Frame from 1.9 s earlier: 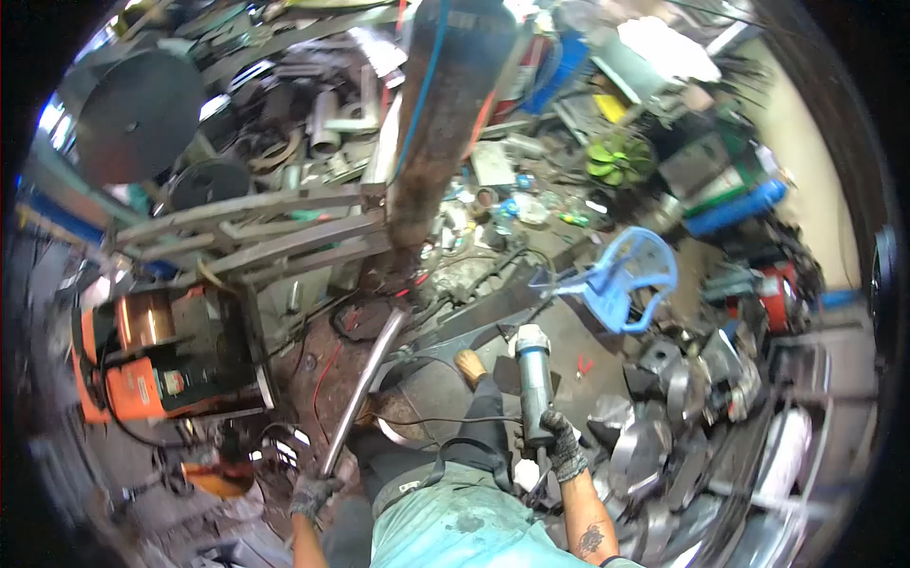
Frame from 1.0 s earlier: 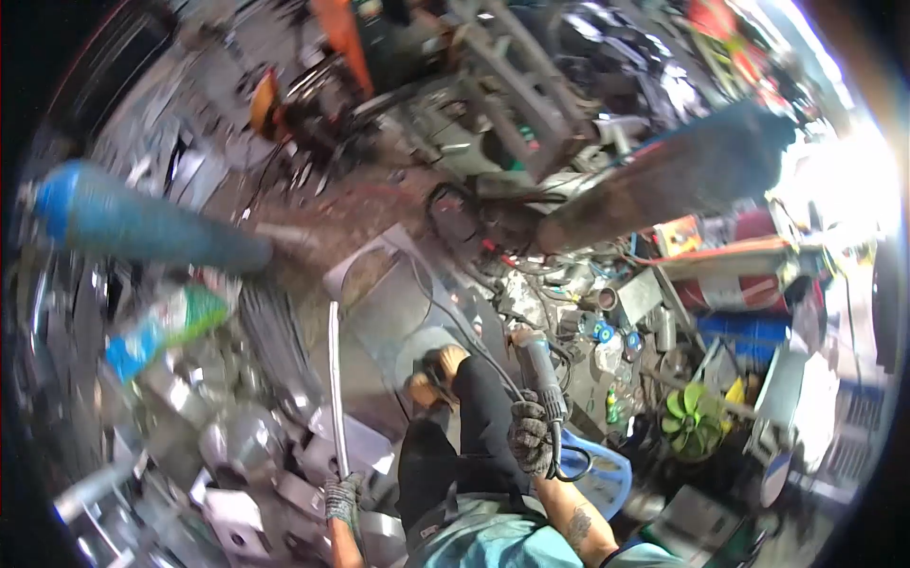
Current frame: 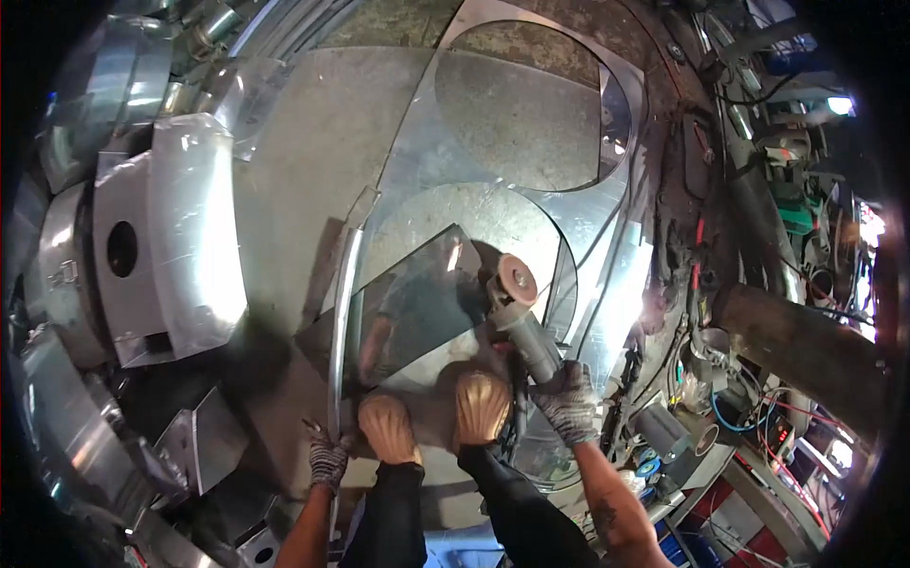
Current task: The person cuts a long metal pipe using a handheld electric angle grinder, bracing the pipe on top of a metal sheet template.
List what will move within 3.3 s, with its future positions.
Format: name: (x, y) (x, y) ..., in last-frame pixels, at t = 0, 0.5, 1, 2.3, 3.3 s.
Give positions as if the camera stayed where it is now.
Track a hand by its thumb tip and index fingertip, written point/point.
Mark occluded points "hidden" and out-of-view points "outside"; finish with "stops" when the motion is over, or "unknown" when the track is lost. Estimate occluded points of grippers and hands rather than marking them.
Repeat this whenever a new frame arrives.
long steel pipe: (337, 372) (352, 338) (343, 335) stops
gray electric angle grinder: (529, 335) (533, 331) (531, 360) (555, 441) (481, 363)
worn reddish abrasive disc: (518, 278) (530, 267) hidden hidden (443, 343)
small round metal lock nut: (520, 278) hidden hidden hidden (447, 358)
left hand: (352, 435)/(338, 430) (355, 418)/(333, 418) (400, 400)/(397, 363) (565, 475)/(562, 445) (409, 363)/(417, 346)
right hand: (532, 392)/(565, 365) (528, 348)/(565, 309) (512, 307)/(510, 277) (563, 428)/(564, 397) (488, 399)/(509, 363)

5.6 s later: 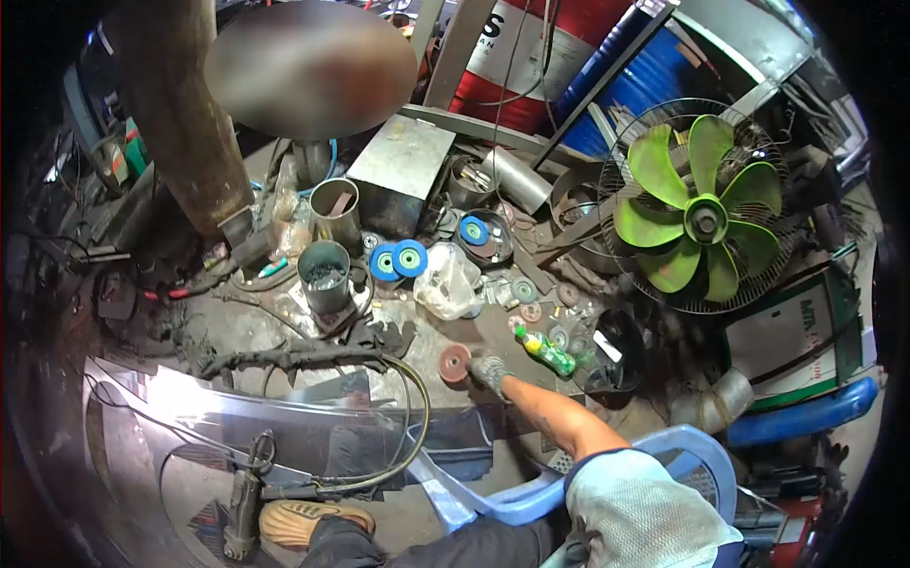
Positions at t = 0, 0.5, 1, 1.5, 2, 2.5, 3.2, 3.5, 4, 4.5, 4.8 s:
dark red-brown cutting disc: (485, 246) (485, 246) (397, 343) (287, 470) (212, 559) (221, 561) outside outside (229, 563) stops
small round metal lock nut: hidden hidden hidden hidden outside (212, 567) outside outside (213, 545) (221, 554) (232, 565)

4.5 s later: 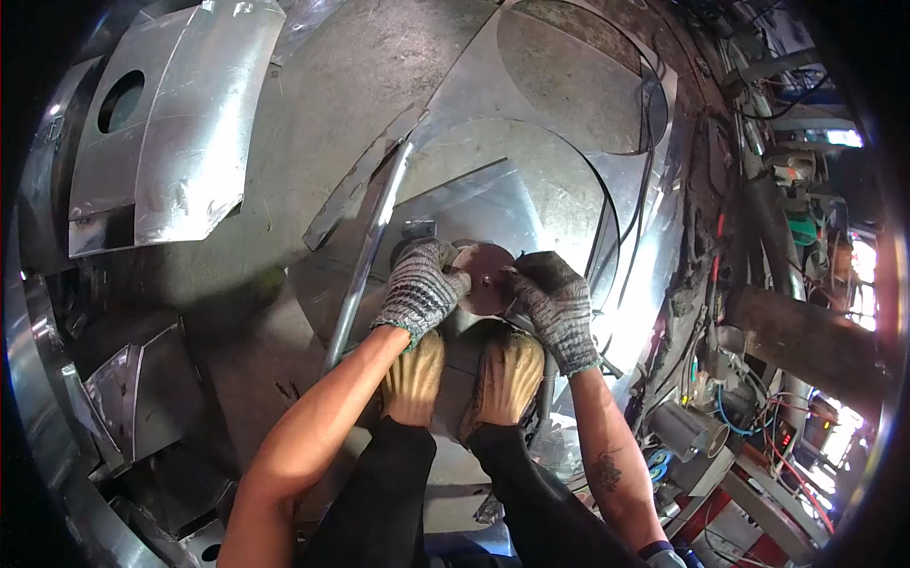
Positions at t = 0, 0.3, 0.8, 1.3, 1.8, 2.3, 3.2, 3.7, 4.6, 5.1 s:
gray electric angle grinder: (526, 318) (544, 327) stops
small round metal lock nut: (509, 271) (482, 279) (483, 280) (483, 281) (483, 282) (503, 284) hidden hidden hidden hidden
right hand: (513, 273)/(522, 265) (493, 294)/(495, 277) (485, 296)/(485, 274) (486, 293)/(486, 265) (481, 302)/(503, 274) (495, 306)/(506, 273) (479, 297)/(482, 269) (485, 295)/(488, 270) (482, 292)/(490, 274) (481, 300)/(480, 262)

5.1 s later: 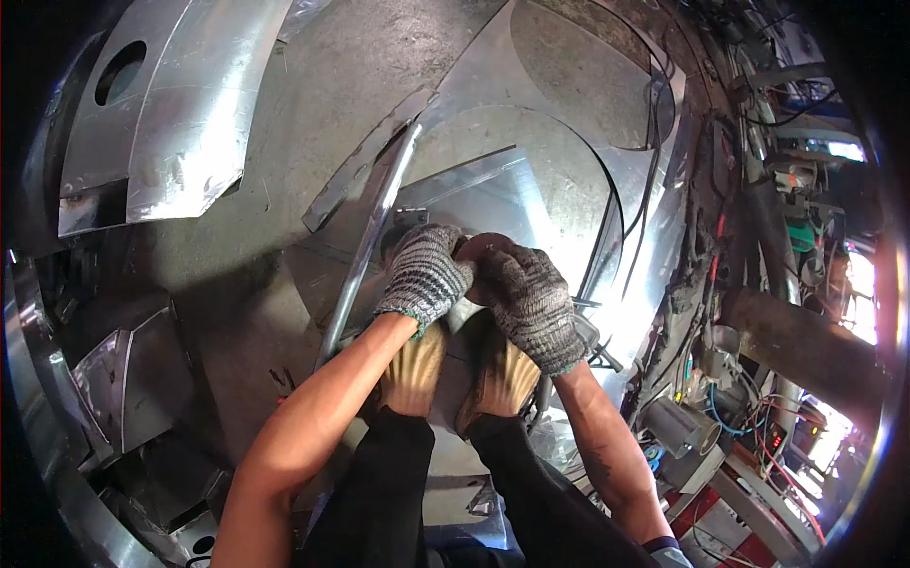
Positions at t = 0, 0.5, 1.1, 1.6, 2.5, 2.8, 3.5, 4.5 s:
gray electric angle grinder: (547, 318) (544, 317) (543, 317) (552, 322) (627, 404) (649, 460) (654, 445) (619, 388)
dark red-brown cutting disc: (486, 267) (489, 269) (489, 270) (481, 272) (649, 363) (680, 435) (668, 397) (527, 330)
left hand: (470, 261)/(457, 248) (468, 263)/(456, 246) (469, 263)/(456, 244) (465, 264)/(458, 244) (579, 413)/(634, 357) (623, 479)/(671, 451) (631, 470)/(666, 456) (599, 407)/(599, 351)
right hand: (490, 287)/(491, 248) (491, 282)/(515, 267) (501, 296)/(515, 270) (487, 282)/(496, 260) (635, 431)/(642, 308) (654, 477)/(686, 374) (679, 435)/(679, 380) (654, 391)/(675, 336)

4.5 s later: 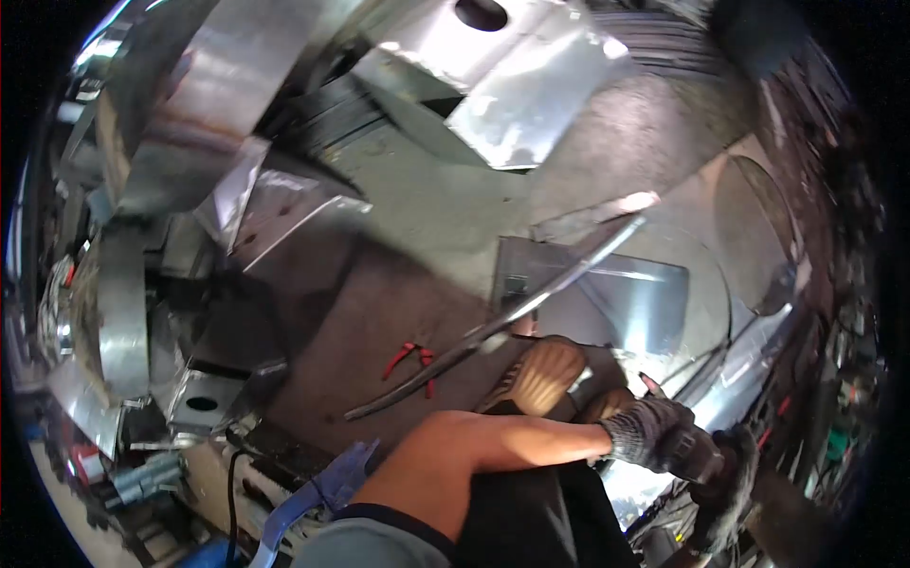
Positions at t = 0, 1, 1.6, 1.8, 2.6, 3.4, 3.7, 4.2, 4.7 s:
gray electric angle grinder: (690, 454) (741, 430) (716, 434) (709, 430) (708, 433) (686, 416) (682, 398) (683, 396) (699, 396)
dark red-brown cutting disc: (653, 388) (801, 380) (781, 383) (771, 380) (770, 385) (733, 359) (721, 329) (724, 325) (746, 339)
left hand: (668, 465)/(686, 425) (670, 478)/(721, 436) (668, 419)/(660, 456) (670, 425)/(663, 452) (675, 423)/(663, 457) (650, 395)/(653, 431) (628, 382)/(655, 407) (624, 398)/(662, 409) (662, 372)/(666, 416)
right hand: (714, 460)/(738, 431) (754, 438)/(744, 410) (743, 439)/(739, 403) (732, 434)/(726, 401) (732, 440)/(724, 402) (701, 417)/(698, 397) (694, 407)/(707, 390) (693, 404)/(707, 391) (730, 380)/(716, 368)

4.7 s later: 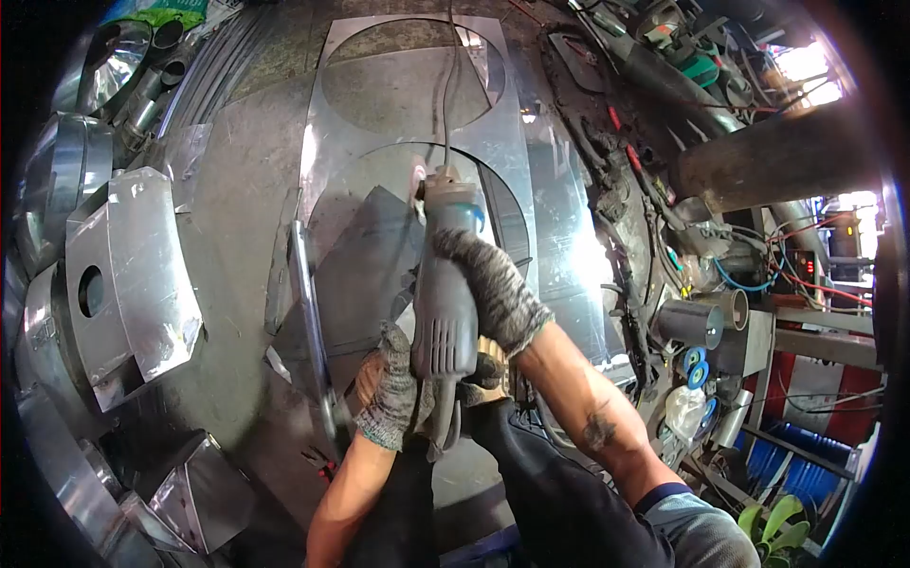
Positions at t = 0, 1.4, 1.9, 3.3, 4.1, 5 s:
gray electric angle grinder: (449, 284) (495, 284) (485, 287) (365, 290) (339, 349) (338, 373)
dark red-brown cutting disc: (419, 187) (480, 156) (455, 166) (327, 212) (267, 296) (243, 329)
small round metal lock nut: hidden (476, 153) (449, 166) hidden hidden (243, 321)
left hand: (386, 326)/(459, 326) (458, 347)/(502, 345) (442, 370)/(505, 359) (432, 376)/(406, 344) (346, 356)/(359, 322) (339, 364)/(347, 329)
right hand: (443, 241)/(434, 243) (529, 257)/(465, 239) (500, 280)/(456, 257) (413, 374)/(424, 300) (418, 381)/(421, 332) (423, 399)/(427, 330)

